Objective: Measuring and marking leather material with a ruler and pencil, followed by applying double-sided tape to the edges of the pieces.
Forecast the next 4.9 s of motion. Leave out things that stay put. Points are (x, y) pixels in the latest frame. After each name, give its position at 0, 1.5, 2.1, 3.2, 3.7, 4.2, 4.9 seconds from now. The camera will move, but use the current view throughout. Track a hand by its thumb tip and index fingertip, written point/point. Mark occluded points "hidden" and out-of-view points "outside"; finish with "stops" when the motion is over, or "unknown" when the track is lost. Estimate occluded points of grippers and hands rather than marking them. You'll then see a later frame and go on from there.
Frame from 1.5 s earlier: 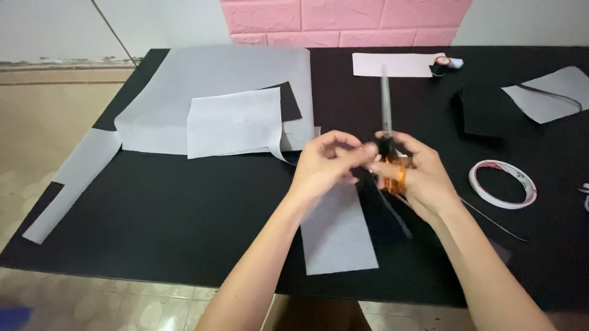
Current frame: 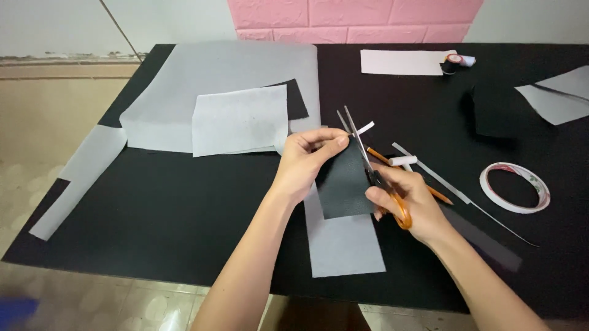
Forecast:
orange-handled scissors: (371, 173) (368, 171) (408, 154) (456, 193) stops
small black and grey leather piece with taped edge: (345, 182) (340, 178) (360, 199) stops
small white tape offcut: (365, 128) (363, 128) (401, 115) (369, 157) (398, 178) outside hidden
left hand: (350, 139)/(349, 133) (351, 138)/(350, 132) (375, 197)/(372, 205) (375, 172)/(363, 115) (390, 192)/(389, 130) (368, 176)/(377, 157) (370, 184)/(380, 176)
right hand: (361, 190)/(354, 176) (353, 191)/(353, 167) (413, 169)/(412, 146) (451, 205)/(467, 190) (406, 175)/(406, 167) outside outside

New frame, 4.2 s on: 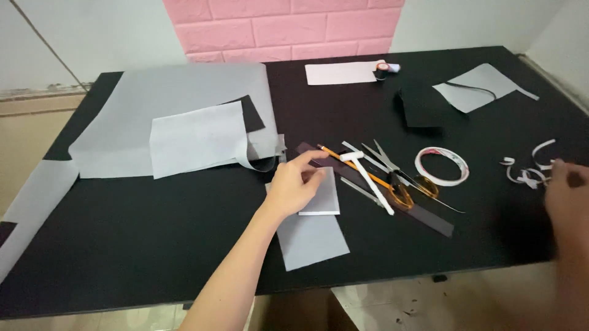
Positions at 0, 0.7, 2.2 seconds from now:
left hand: (322, 172)/(328, 154) (325, 180)/(334, 172) (313, 180)/(312, 166)
right hand: (560, 163)/(560, 167) (519, 174)/(532, 175) unknown

